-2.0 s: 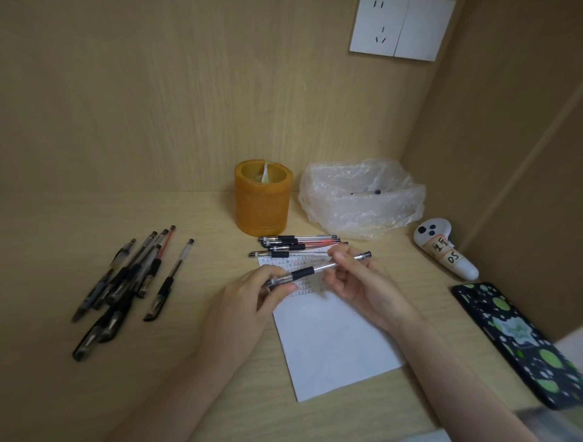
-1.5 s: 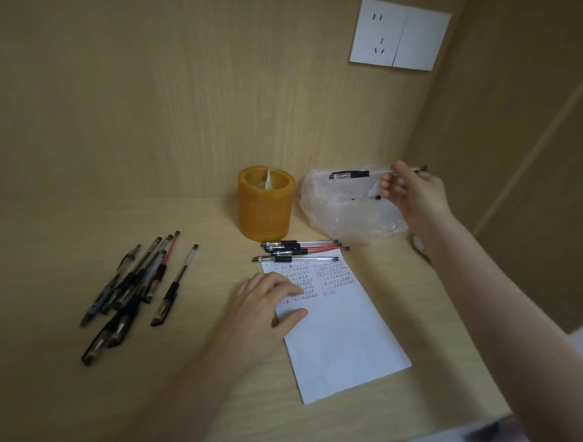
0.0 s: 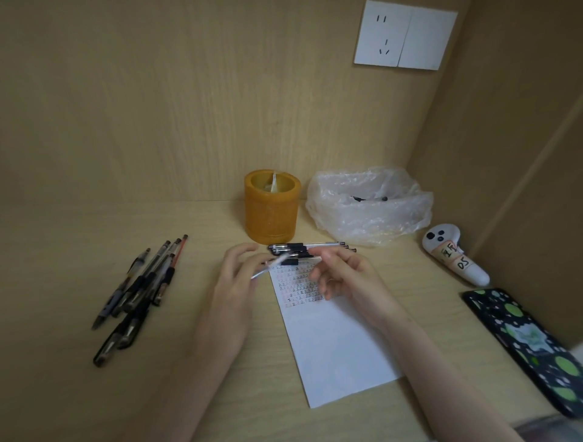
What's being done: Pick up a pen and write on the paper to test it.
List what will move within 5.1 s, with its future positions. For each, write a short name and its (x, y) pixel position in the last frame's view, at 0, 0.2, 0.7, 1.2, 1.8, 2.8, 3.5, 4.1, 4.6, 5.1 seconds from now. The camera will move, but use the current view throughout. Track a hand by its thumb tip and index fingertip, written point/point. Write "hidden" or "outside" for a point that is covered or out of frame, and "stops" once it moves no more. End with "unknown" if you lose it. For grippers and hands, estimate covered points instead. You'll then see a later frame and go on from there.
clear gel pen with black grip: (266, 269) (301, 283) (305, 275) (308, 276) (364, 248) (390, 265) stops
left hand: (254, 281)/(271, 255) (289, 290)/(306, 269) (293, 285)/(291, 282) (298, 294)/(295, 289) (313, 318)/(300, 294) stops
right hand: (320, 253)/(307, 254) (303, 273)/(295, 270) (320, 259)/(310, 265) (318, 263)/(308, 265) (363, 238)/(336, 237) (357, 270)/(365, 281) stops

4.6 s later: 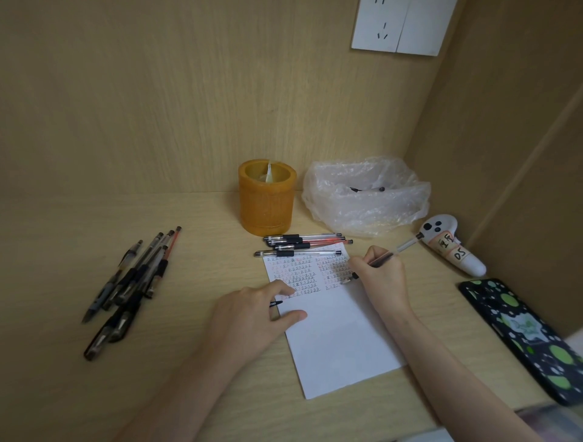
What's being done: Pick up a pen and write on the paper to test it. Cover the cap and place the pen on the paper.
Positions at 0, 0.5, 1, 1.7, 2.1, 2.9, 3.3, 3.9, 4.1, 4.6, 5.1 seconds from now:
clear gel pen with black grip: (386, 257) (387, 257) (385, 257) (387, 256) (398, 256) (352, 258) (342, 268) (324, 276) (321, 274) (305, 237) (300, 233)
cap of black gel pen: (276, 303) (276, 303) (276, 303) (276, 304) (273, 291) (290, 290) (290, 293) (280, 289) (278, 286) (272, 240) (270, 231)
red gel pen with black grip: (164, 262) (164, 262) (164, 262) (164, 262) (164, 262) (164, 262) (164, 262) (164, 262) (164, 262) (164, 262) (172, 248)
left hand: (308, 310)/(296, 289) (308, 309)/(296, 288) (308, 309)/(296, 290) (307, 309)/(295, 289) (298, 293)/(294, 269) (304, 294)/(289, 246) (303, 297)/(292, 247) (296, 293)/(296, 284) (296, 288)/(297, 280) (232, 266)/(235, 250) (185, 278)/(198, 247)
right hand: (353, 262)/(364, 270) (353, 262)/(365, 271) (351, 263)/(362, 272) (354, 262)/(368, 271) (365, 236)/(384, 259) (346, 241)/(341, 257) (338, 251)/(334, 267) (325, 279)/(334, 274) (317, 275)/(327, 272) (347, 228)/(340, 229) (346, 235)/(340, 225)

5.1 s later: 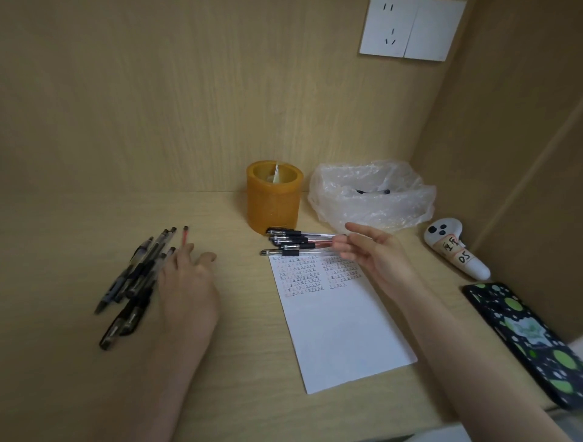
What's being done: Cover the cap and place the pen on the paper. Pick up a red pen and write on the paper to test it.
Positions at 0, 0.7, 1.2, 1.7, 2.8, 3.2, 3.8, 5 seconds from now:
red gel pen with black grip: (182, 244) (211, 248) (314, 263) (315, 265) (323, 281) (388, 243) (387, 253) (388, 252)
left hand: (193, 274)/(207, 245) (199, 275)/(216, 244) (279, 273)/(299, 260) (297, 277)/(304, 272) (316, 294)/(309, 286) (314, 300)/(305, 287) (316, 310)/(308, 293) (316, 309)/(308, 290)
right hand: (351, 236)/(345, 226) (358, 243)/(346, 238) (335, 261)/(318, 244) (337, 256)/(327, 252) (321, 277)/(320, 276) (375, 228)/(352, 238) (354, 258)/(363, 270) (356, 261)/(364, 272)

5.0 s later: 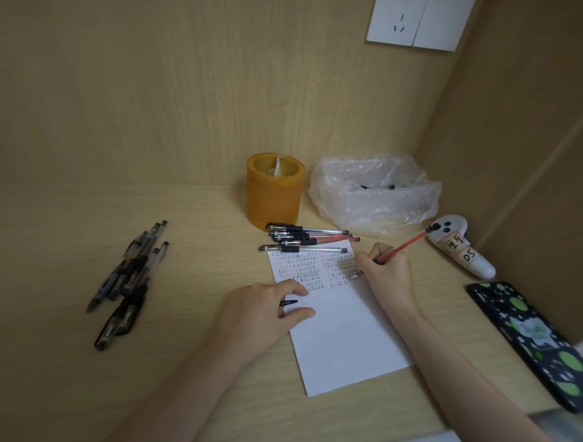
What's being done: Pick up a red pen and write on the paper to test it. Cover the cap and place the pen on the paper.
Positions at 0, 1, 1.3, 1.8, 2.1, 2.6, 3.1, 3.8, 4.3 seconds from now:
red gel pen with black grip: (394, 251) (392, 252) (391, 252) (391, 252) (391, 252) (392, 251) (383, 247) (338, 269) (327, 269)
cap of red gel pen: (289, 303) (288, 302) (288, 303) (287, 303) (287, 303) (288, 303) (296, 275) (292, 282) (281, 279)
left hand: (319, 308)/(310, 288) (319, 307)/(310, 287) (318, 307)/(309, 288) (319, 307)/(310, 289) (318, 307)/(311, 288) (318, 308)/(311, 289) (294, 276)/(301, 241) (306, 286)/(308, 273) (290, 279)/(297, 275)
right hand: (359, 258)/(367, 269) (359, 260)/(367, 270) (358, 259)/(370, 272) (357, 260)/(367, 272) (356, 261)/(367, 272) (358, 259)/(372, 271) (367, 229)/(349, 240) (335, 261)/(324, 267) (329, 266)/(345, 268)

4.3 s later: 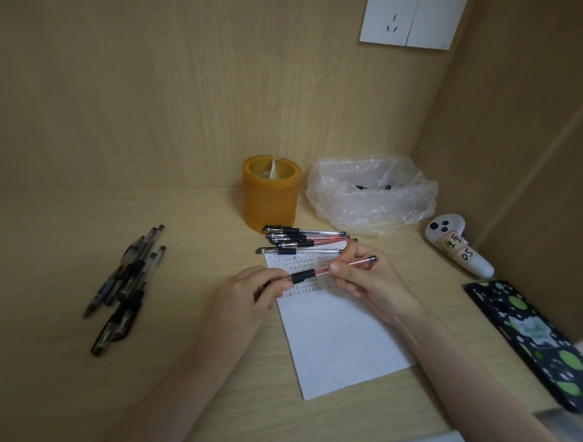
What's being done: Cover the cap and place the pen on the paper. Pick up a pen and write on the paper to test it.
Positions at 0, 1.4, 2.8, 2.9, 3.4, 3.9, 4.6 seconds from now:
red gel pen with black grip: (322, 271) (309, 239) stops
grey retractable pen: (114, 277) (103, 288) (289, 286) (295, 287) (378, 274) (380, 278) (385, 252)
left hand: (286, 281)/(293, 277) (162, 267)/(131, 251) (299, 288)/(302, 266) (305, 293)/(305, 272) (301, 301)/(304, 298) (306, 313)/(308, 301) (308, 317)/(308, 299)
right hand: (325, 268)/(341, 269) (345, 248)/(330, 231) (328, 280)/(310, 252) (328, 279)/(312, 264) (389, 218)/(377, 237) (375, 230)/(350, 220) (353, 238)/(345, 255)

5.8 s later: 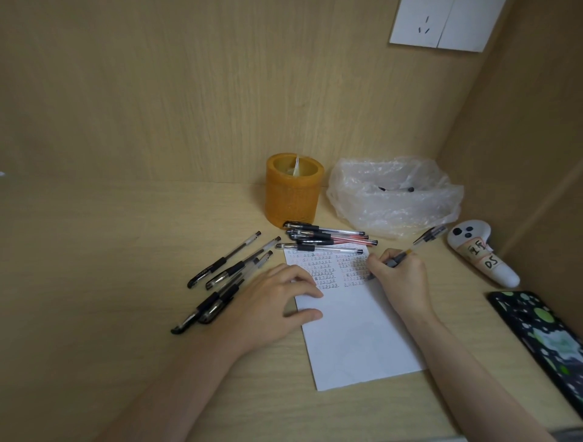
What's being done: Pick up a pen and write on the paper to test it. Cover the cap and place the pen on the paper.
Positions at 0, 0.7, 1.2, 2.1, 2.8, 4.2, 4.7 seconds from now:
grey retractable pen: (406, 252) (407, 252) (407, 252) (409, 252) (409, 251) (399, 260) (378, 255)
right hand: (371, 259)/(379, 274) (373, 261)/(381, 277) (373, 260)/(380, 276) (373, 262)/(378, 276) (375, 263)/(380, 276) (383, 235)/(397, 213) (389, 232)/(395, 216)

